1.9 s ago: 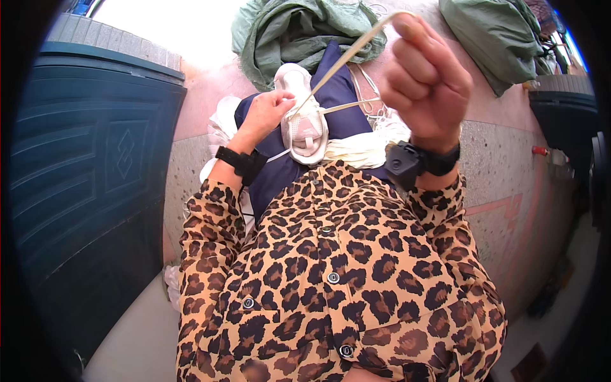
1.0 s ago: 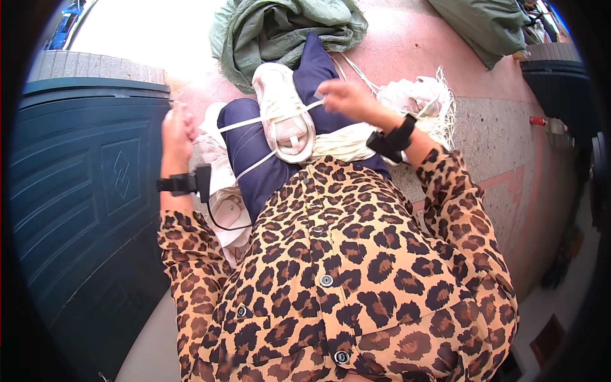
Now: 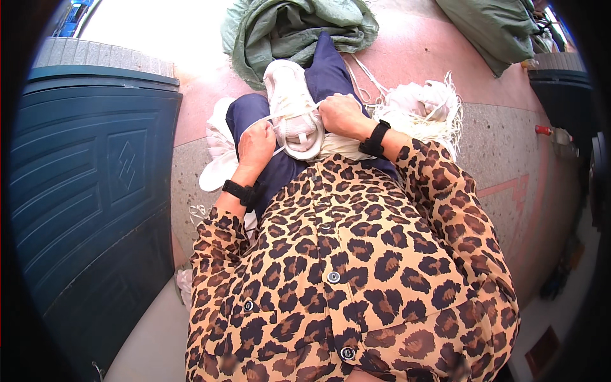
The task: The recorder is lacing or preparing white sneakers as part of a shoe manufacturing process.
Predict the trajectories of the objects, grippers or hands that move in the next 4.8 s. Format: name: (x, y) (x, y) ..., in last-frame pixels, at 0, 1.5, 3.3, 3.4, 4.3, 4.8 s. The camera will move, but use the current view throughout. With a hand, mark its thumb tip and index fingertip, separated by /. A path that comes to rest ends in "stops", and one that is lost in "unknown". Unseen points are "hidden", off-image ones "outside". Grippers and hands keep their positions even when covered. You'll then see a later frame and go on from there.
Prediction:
white sneaker upper: hidden hidden (218, 173) (218, 173) (186, 148) (231, 114)
white sneaker upper: hidden hidden hidden hidden (195, 201) (223, 195)
left hand: (269, 127)/(269, 130) (283, 124)/(280, 124) (200, 194)/(205, 203) (203, 192)/(208, 200) (155, 164)/(149, 153) (236, 156)/(244, 157)
right hand: (324, 115)/(326, 115) (306, 122)/(308, 120) (493, 101)/(489, 92) (498, 97)/(494, 87) (237, 136)/(227, 122) (236, 139)/(240, 134)

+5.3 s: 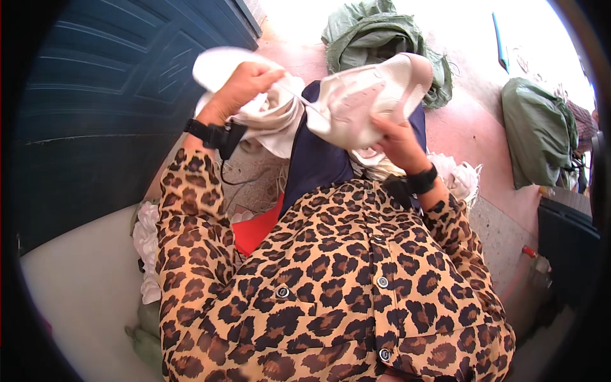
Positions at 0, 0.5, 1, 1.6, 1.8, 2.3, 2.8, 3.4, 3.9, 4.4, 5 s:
white sneaker upper: (368, 100) (390, 115) (386, 98) (367, 117) (369, 116) (370, 114) (374, 124) (367, 128) stops
white sneaker upper: (234, 73) (279, 86) (279, 86) (279, 86) (279, 86) hidden hidden hidden hidden hidden hidden
cream flat shoelace: hidden hidden hidden hidden hidden hidden (451, 100) (378, 109) (371, 109) (369, 109) (365, 108)
left hand: (282, 81)/(274, 92) (366, 136)/(367, 121) (363, 133)/(365, 120) (341, 162)/(360, 148) (343, 160)/(364, 144) (346, 162)/(369, 144) (359, 122)/(359, 117) (368, 109)/(364, 105) (367, 109)/(362, 105) (369, 108)/(362, 105) (364, 111)/(364, 99)
right hand: (374, 119)/(366, 114) (421, 112)/(415, 113) (384, 149)/(378, 151) (380, 144)/(371, 146) (385, 143)/(376, 143) (374, 131)/(382, 122) (459, 86)/(459, 73) (385, 114)/(382, 112) (380, 113)/(379, 115) (377, 112)/(376, 114) (375, 108)/(373, 97)

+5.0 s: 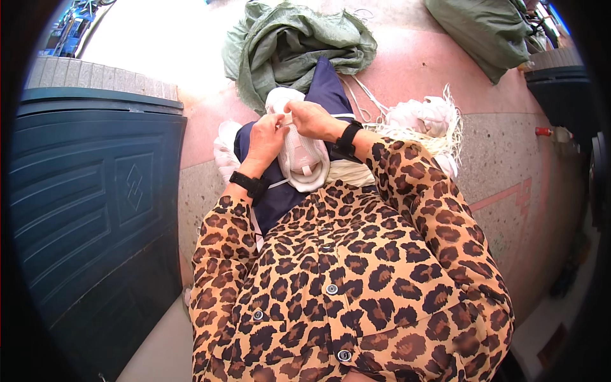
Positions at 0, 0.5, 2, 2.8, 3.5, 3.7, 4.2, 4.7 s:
left hand: (287, 127)/(282, 117) (211, 135)/(212, 134) (277, 131)/(274, 131) (285, 136)/(277, 134) (281, 139)/(280, 137) (280, 137)/(281, 134) (280, 134)/(282, 129) (281, 132)/(283, 128)
right hand: (295, 118)/(287, 110) (331, 122)/(329, 111) (313, 126)/(310, 126) (309, 121)/(311, 121) (314, 125)/(310, 125) (313, 126)/(309, 125) (304, 132)/(305, 129) (291, 132)/(294, 130)

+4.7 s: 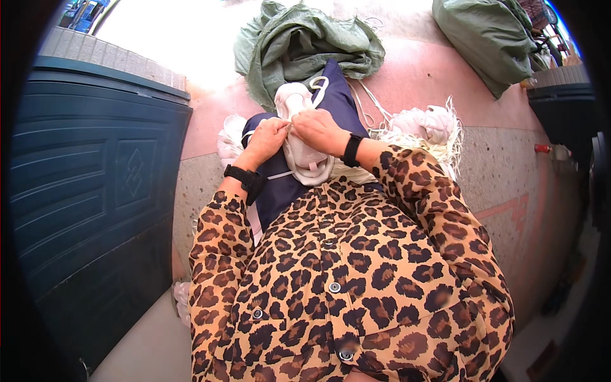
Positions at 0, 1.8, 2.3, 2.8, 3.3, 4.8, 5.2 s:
white sneaker upper: (305, 138) (304, 136) (304, 138) (300, 133) (303, 139) (297, 122) (297, 122)
cream flat shoelace: (291, 122) (319, 67) (335, 67) (331, 77) (333, 69) (372, 102) (325, 147)
left hand: (287, 128)/(289, 124) (289, 111)/(290, 107) (304, 105)/(304, 96) (275, 115)/(280, 109) (306, 109)/(302, 108) (326, 170)/(328, 169) (325, 172)/(333, 168)
right hand: (297, 129)/(300, 127) outside outside outside outside outside (313, 130)/(311, 139)

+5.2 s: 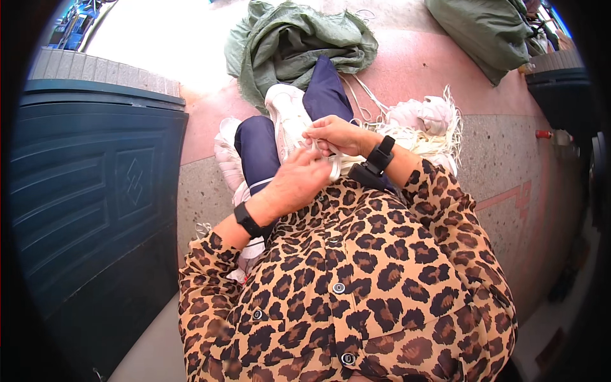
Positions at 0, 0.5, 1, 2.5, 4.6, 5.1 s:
white sneaker upper: (289, 122) (300, 142) (296, 140) stops
cream flat shoelace: (320, 147) (308, 138) (302, 140) (310, 118) (291, 119) (292, 123)
left hand: (321, 173)/(329, 168) (296, 120)/(295, 117) (298, 108)/(292, 109) (278, 121)/(279, 115) (108, 204)/(114, 206) (270, 134)/(272, 128)
right hand: (307, 130)/(306, 139) (312, 143)/(315, 152) (308, 146)/(308, 153) (325, 148)/(328, 146) (500, 36)/(496, 32) (317, 119)/(317, 119)

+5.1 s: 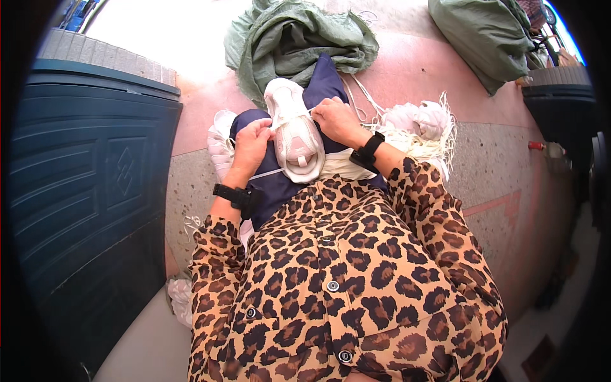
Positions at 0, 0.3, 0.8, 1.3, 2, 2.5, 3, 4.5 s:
cream flat shoelace: (291, 118) (291, 120) (288, 121) (289, 118) (291, 119) (294, 122) (301, 117) (372, 85)
left hand: (268, 128)/(271, 123) (275, 134)/(275, 131) (272, 133)/(270, 131) (274, 127)/(273, 127) (286, 135)/(276, 131) (277, 134)/(276, 131) (296, 119)/(289, 114) (288, 105)/(285, 93)
right hand: (316, 116)/(316, 116) (310, 119)/(311, 120) (376, 150)/(354, 153) outside (308, 125)/(316, 111) (320, 125)/(320, 123) (315, 122)/(307, 116) (522, 11)/(511, 5)

